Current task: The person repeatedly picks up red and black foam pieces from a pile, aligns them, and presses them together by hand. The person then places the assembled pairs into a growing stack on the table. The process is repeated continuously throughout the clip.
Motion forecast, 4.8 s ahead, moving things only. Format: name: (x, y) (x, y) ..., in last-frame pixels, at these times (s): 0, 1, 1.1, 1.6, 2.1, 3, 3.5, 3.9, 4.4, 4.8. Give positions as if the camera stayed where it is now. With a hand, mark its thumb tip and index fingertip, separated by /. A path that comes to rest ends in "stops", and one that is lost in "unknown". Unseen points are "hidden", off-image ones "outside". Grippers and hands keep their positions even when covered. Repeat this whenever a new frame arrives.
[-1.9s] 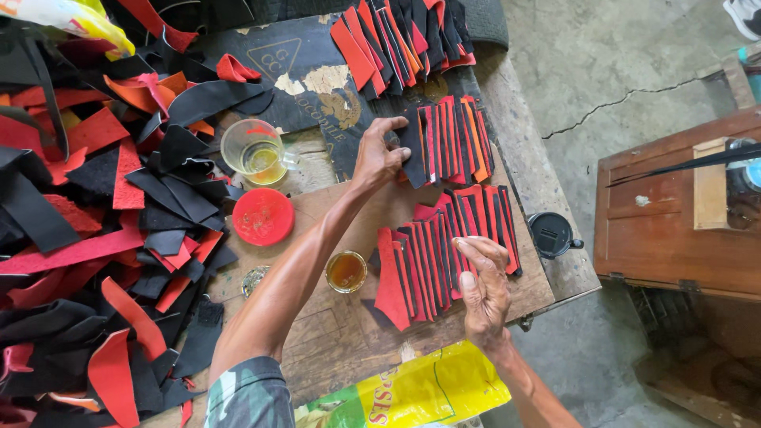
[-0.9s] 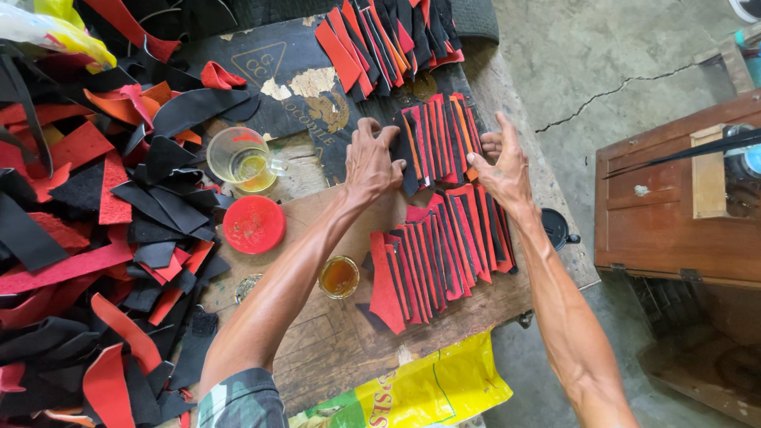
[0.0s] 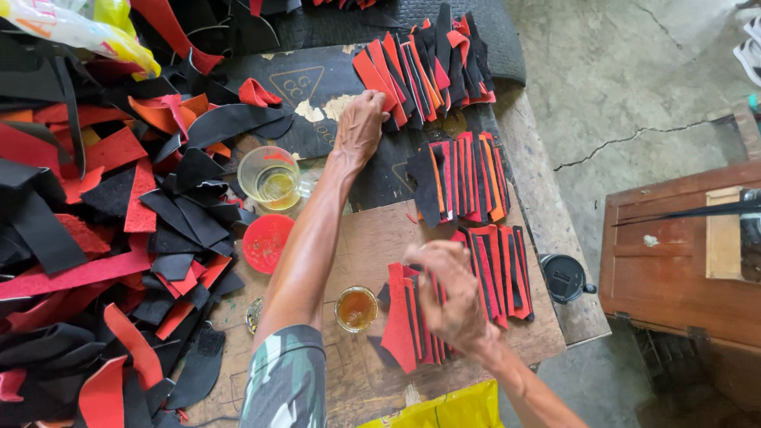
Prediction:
tapered red foam piece: (372, 80) (271, 292) (266, 328) (299, 373) (302, 382) (324, 393) (322, 388) (311, 377) (294, 367) (292, 359)
left hand: (385, 115)/(380, 104) (247, 279)/(237, 264) (246, 310)/(238, 290) (293, 367)/(283, 338) (303, 386)/(292, 339) (323, 420)/(316, 344) (325, 415)/(315, 342) (318, 405)/(300, 331) (317, 406)/(277, 325) (317, 395)/(272, 321)
right hand: (422, 278)/(408, 257) (383, 316)/(355, 312) (382, 317)/(356, 313) (381, 328)/(359, 329) (382, 330)/(354, 330) (343, 401)/(329, 353) (344, 401)/(333, 354) (352, 422)/(336, 395) outside/(328, 391) outside/(332, 396)

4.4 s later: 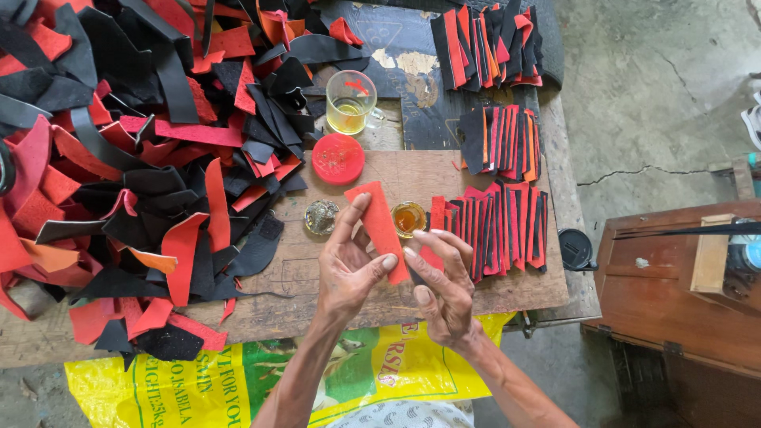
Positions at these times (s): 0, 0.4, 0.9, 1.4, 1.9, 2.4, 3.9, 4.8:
tapered red foam piece: (379, 229) (375, 227) (378, 226) (403, 255) (375, 217) (354, 215) (474, 137) (474, 137)
left hand: (397, 261)/(368, 195) (394, 256)/(363, 195) (393, 253)/(363, 195) (399, 276)/(399, 222) (384, 232)/(360, 186) (362, 226)/(342, 185) (462, 123)/(460, 116) (448, 82)/(446, 82)
right hand: (417, 285)/(408, 249) (416, 286)/(411, 255) (428, 291)/(417, 264) (425, 257)/(422, 209) (419, 290)/(406, 254) (431, 241)/(412, 231) (502, 169)/(518, 113) (513, 171)/(528, 118)

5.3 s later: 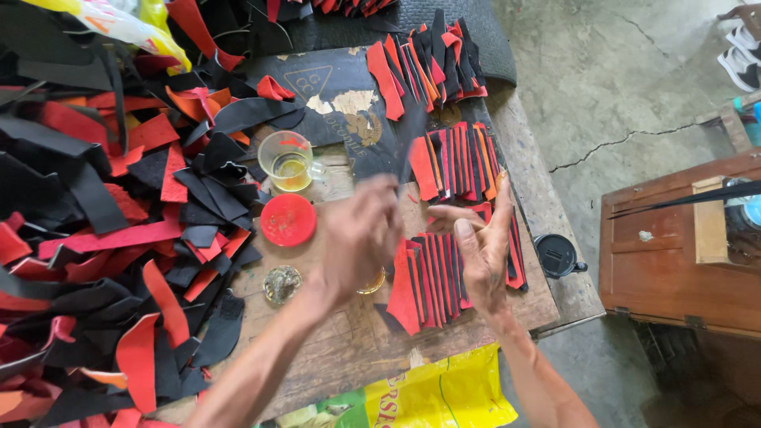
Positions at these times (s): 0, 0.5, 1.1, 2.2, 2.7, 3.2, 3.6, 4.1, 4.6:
narrow black foam strip: (407, 149) (390, 301) (379, 363) (367, 357) (365, 337) (355, 328) (310, 314) (313, 313) (332, 317)
left hand: (392, 213)/(389, 209) (384, 321)/(372, 312) (378, 363)/(374, 307) (365, 352)/(344, 294) (373, 355)/(354, 300) (369, 354)/(340, 289) (326, 352)/(303, 301) (333, 357)/(314, 306) (350, 371)/(329, 301)
right hand: (461, 223)/(501, 177) (406, 320)/(454, 262) (397, 338)/(401, 297) (380, 370)/(375, 340) (385, 369)/(376, 332) (399, 381)/(382, 356) (385, 319)/(362, 300) (383, 294)/(363, 293) (366, 349)/(344, 303)

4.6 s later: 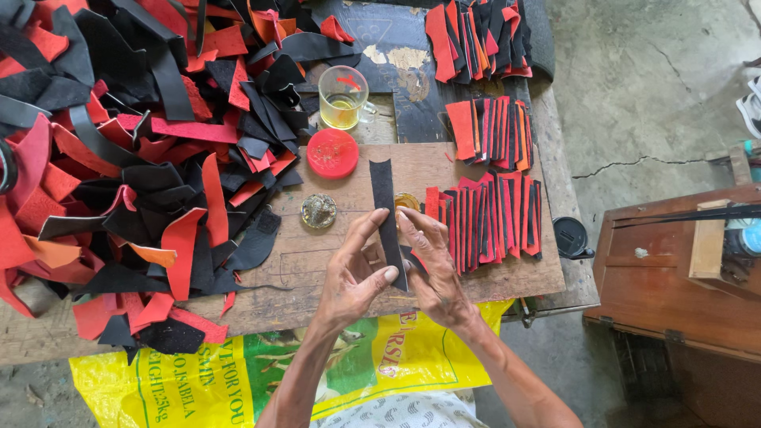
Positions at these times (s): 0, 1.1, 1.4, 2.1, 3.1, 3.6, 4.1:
narrow black foam strip: (388, 225) (376, 211) (373, 209) (368, 208) (404, 249) (404, 248) (412, 254)
left hand: (399, 274)/(386, 211) (391, 257)/(369, 197) (392, 254)/(367, 196) (377, 252)/(361, 198) (405, 280)/(402, 212) (406, 280)/(401, 210) (413, 286)/(410, 219)
right hand: (409, 266)/(400, 214) (420, 279)/(411, 243) (414, 291)/(399, 249) (426, 282)/(406, 269) (429, 257)/(417, 216) (432, 252)/(416, 220) (434, 233)/(432, 192)

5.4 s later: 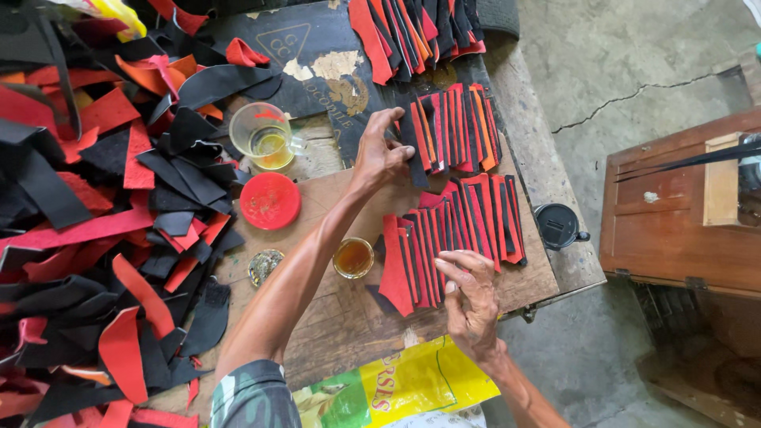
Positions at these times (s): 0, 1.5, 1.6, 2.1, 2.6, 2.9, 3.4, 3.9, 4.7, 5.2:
notched red foam piece: (371, 40) (325, 7) (311, 34) (244, 262) (253, 300) (282, 310) (305, 321) (321, 341) (326, 344) (324, 335)
left hand: (409, 148)/(403, 108) (311, 31)/(312, 29) (293, 55)/(299, 49) (245, 321)/(230, 302) (274, 340)/(265, 310) (290, 337)/(278, 305) (309, 336)/(302, 304) (324, 360)/(307, 296) (330, 365)/(316, 297) (330, 356)/(310, 290)
right hand: (452, 283)/(438, 263) (451, 275)/(439, 254) (447, 275)/(433, 257) (396, 272)/(360, 256) (380, 275)/(351, 272) (377, 274)/(351, 269) (378, 270)/(359, 270) (347, 323)/(339, 283) (354, 318)/(345, 282) (348, 342)/(335, 309)

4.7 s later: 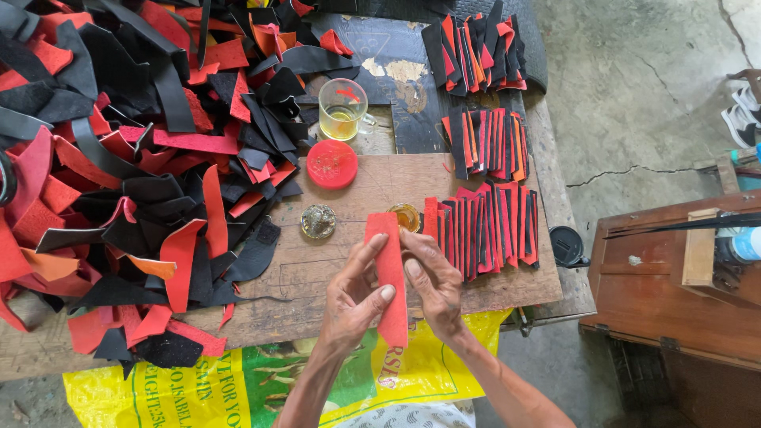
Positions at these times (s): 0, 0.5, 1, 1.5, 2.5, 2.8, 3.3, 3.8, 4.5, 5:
notched red foam piece: (389, 278) (389, 270) (395, 276) (373, 270) (380, 246) (374, 239) (361, 231) (381, 245) (404, 263) (402, 244)
left hand: (395, 292)/(386, 237) (396, 285)/(382, 229) (400, 290)/(390, 235) (379, 283)/(373, 249) (388, 281)/(377, 227) (384, 274)/(369, 220) (377, 261)/(356, 215) (384, 279)/(376, 225) (396, 303)/(403, 244) (406, 276)/(397, 222)
right hand: (410, 266)/(407, 234) (412, 276)/(404, 247) (418, 262)/(410, 230) (424, 242)/(409, 231) (402, 268)/(394, 233) (407, 278)/(392, 255) (415, 285)/(395, 276) (409, 261)/(395, 235) (428, 247)/(422, 214) (420, 279)/(420, 230)

